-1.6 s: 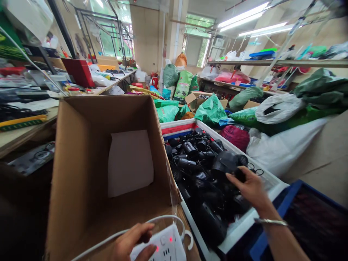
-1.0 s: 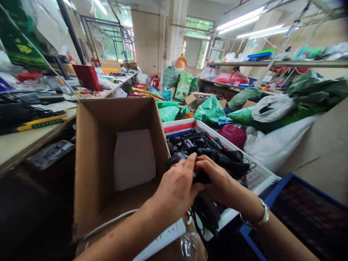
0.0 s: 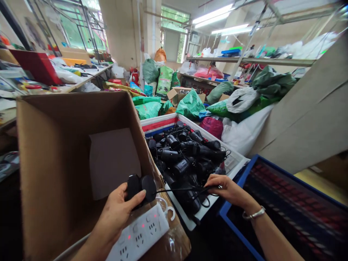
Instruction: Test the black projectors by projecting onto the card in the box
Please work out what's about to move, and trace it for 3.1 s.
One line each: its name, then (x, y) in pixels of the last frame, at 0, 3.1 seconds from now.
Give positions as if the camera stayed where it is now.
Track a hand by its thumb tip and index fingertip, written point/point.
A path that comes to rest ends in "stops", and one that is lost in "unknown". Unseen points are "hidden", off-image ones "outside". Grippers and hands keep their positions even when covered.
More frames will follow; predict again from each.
black projector with bracket and cord: (141, 189) (168, 222)
left hand: (149, 191)/(143, 187) (140, 258)/(150, 242)
right hand: (207, 191)/(205, 191) (183, 238)/(177, 208)

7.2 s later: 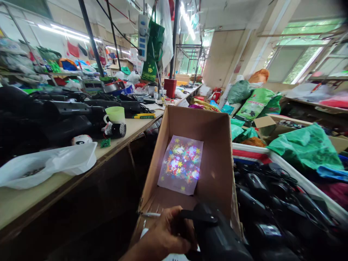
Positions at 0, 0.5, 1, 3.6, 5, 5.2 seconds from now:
black projector with bracket and cord: (217, 236) (209, 237) outside hidden hidden hidden
left hand: (191, 254)/(190, 232) (188, 249)/(193, 244) outside unknown

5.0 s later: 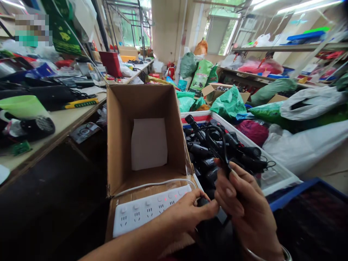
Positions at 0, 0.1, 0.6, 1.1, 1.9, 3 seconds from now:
black projector with bracket and cord: (213, 231) (215, 228) (225, 212) (199, 206) (195, 209) (171, 190)
left hand: (222, 212)/(211, 203) (216, 215)/(206, 199) (205, 228)/(203, 217) (190, 241)/(192, 221) (186, 234)/(186, 225) (148, 193)/(144, 183)
right hand: (230, 172)/(223, 162) (233, 167)/(225, 158) (298, 165)/(280, 165) (208, 227)/(207, 200) (214, 227)/(209, 204) (185, 198)/(184, 200)

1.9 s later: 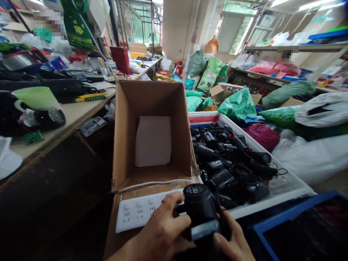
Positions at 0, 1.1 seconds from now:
black projector with bracket and cord: (201, 213) (177, 190)
left hand: (192, 239)/(192, 229) (155, 192)/(150, 181)
right hand: (222, 234)/(215, 208) (190, 200)/(189, 201)

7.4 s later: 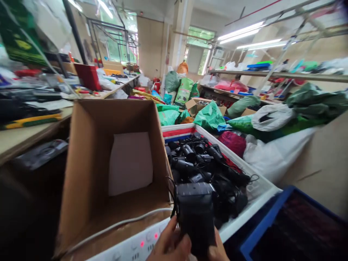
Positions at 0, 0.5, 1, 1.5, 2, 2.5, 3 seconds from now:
black projector with bracket and cord: (196, 216) outside outside outside outside (115, 251) (104, 249)
left hand: (178, 233)/(180, 215) outside/(160, 233) outside/(140, 245) outside outside outside outside/(50, 256)
right hand: (199, 245)/(192, 220) outside/(178, 260) outside/(183, 234) (185, 255)/(193, 230) (176, 253)/(172, 226) (191, 219)/(191, 213) (175, 233)/(175, 237)

